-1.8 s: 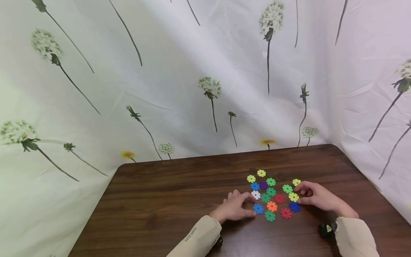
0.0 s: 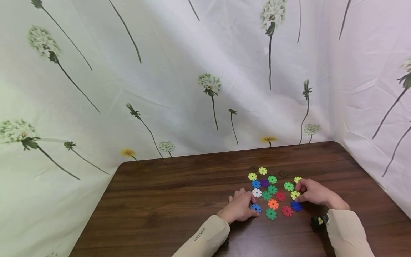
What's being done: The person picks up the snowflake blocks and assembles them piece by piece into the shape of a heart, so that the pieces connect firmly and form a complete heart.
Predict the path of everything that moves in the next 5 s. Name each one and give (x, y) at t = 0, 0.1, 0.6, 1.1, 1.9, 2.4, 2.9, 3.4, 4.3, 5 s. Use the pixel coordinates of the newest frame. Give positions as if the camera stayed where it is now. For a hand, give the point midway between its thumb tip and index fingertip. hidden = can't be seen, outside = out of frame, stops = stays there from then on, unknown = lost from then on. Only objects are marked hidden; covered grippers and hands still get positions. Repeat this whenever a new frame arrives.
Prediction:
light blue snowflake block: (257, 208) (256, 208) (251, 206) (228, 185) (223, 164) (224, 164) (224, 165) (222, 165) (220, 164) (208, 159)
yellow snowflake block: (295, 195) (295, 195) (296, 192) (287, 176) (243, 162) (237, 165) (234, 165) (233, 165) (230, 164) (218, 161)
left hand: (248, 210) (249, 210) (244, 206) (221, 186) (218, 167) (217, 166) (219, 167) (218, 168) (215, 167) (203, 161)
right hand: (288, 196) (288, 196) (289, 192) (277, 175) (235, 160) (230, 163) (228, 164) (226, 167) (232, 161) (278, 155)

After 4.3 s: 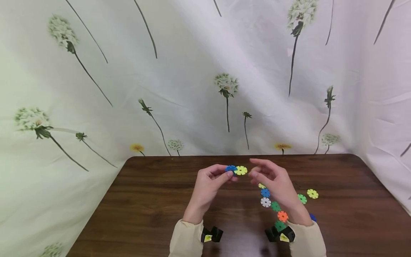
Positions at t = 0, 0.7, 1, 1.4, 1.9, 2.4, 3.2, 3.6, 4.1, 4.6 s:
light blue snowflake block: (231, 170) (219, 164) (220, 164) (219, 164) (220, 165) (221, 164) (222, 164) (223, 164) (224, 166) (224, 169)
yellow snowflake block: (241, 171) (229, 166) (229, 166) (228, 167) (230, 167) (230, 167) (230, 171) (228, 173) (229, 174) (229, 177)
light green snowflake block: (302, 199) (302, 199) (302, 199) (302, 199) (301, 197) (301, 197) (303, 197) (304, 192) (299, 179) (290, 176)
left hand: (225, 172) (213, 165) (212, 165) (213, 165) (214, 165) (214, 165) (214, 165) (214, 163) (215, 164) (215, 166)
right hand: (244, 167) (292, 164) (306, 171) (295, 186) (291, 197) (292, 198) (293, 198) (295, 193) (292, 181) (284, 176)

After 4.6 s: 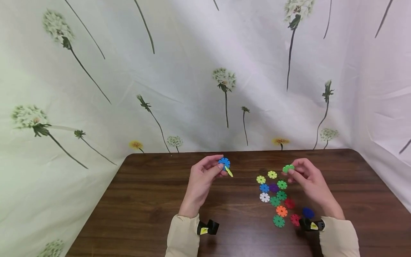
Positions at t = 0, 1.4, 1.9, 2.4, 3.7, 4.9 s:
light blue snowflake block: (224, 163) (234, 167) (236, 169) (236, 170) (239, 173) (239, 174)
yellow snowflake block: (229, 171) (235, 177) (237, 179) (236, 179) (243, 183) (245, 182)
light green snowflake block: (288, 169) (254, 163) (248, 167) stops
left hand: (215, 161) (226, 165) (228, 166) (227, 166) (231, 172) (231, 173)
right hand: (282, 169) (248, 163) (240, 169) (239, 171) (238, 170) (240, 165)

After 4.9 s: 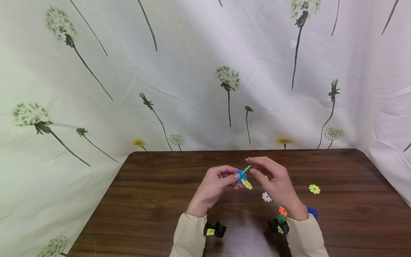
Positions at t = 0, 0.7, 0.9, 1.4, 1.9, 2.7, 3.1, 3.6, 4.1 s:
light blue snowflake block: (240, 176) (234, 169) (232, 168) stops
yellow snowflake block: (247, 184) (243, 172) (243, 169) (239, 163) stops
light green snowflake block: (247, 169) (235, 160) (232, 159) (226, 156) (226, 157) stops
yellow snowflake block: (314, 188) (314, 188) (314, 188) (313, 189) (314, 189) (319, 186) (315, 177) (289, 164) (266, 165)
left hand: (232, 174) (225, 170) (224, 169) (222, 167) (222, 167) (220, 168) (221, 168) stops
right hand: (241, 166) (292, 162) (307, 170) (306, 185) (307, 188) (311, 184) (307, 175) (283, 164) (261, 163)

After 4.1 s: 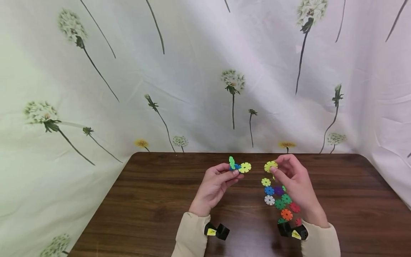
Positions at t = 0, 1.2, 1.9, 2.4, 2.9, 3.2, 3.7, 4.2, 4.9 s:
yellow snowflake block: (271, 167) (260, 169) (257, 169) (254, 170) (254, 169) (253, 171) (253, 169) (251, 169) (249, 169)
right hand: (265, 166) (254, 167) (250, 170) (248, 171) (246, 169) (246, 171) (246, 170) (244, 169) (241, 170)

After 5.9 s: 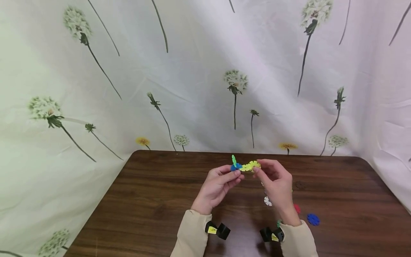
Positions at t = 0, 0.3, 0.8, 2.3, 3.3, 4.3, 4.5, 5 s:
yellow snowflake block: (246, 168) (246, 168) (243, 164) (238, 162) (240, 164) (245, 166) (246, 166) (252, 170)
light green snowflake block: (234, 161) (234, 161) (231, 157) (227, 155) (229, 155) (235, 157) (236, 157) (242, 162)
yellow snowflake block: (254, 166) (255, 166) (252, 163) (248, 160) (249, 164) (254, 166) (256, 167) (261, 167)
dark blue snowflake block: (313, 219) (313, 219) hidden (313, 218) (313, 216) (278, 183) (263, 178) (265, 172)
left hand: (230, 171) (231, 171) (228, 167) (224, 164) (223, 164) (228, 166) (230, 165) (239, 168)
right hand: (248, 165) (248, 165) (262, 164) (303, 215) (304, 215) (269, 183) (255, 178) (256, 172)

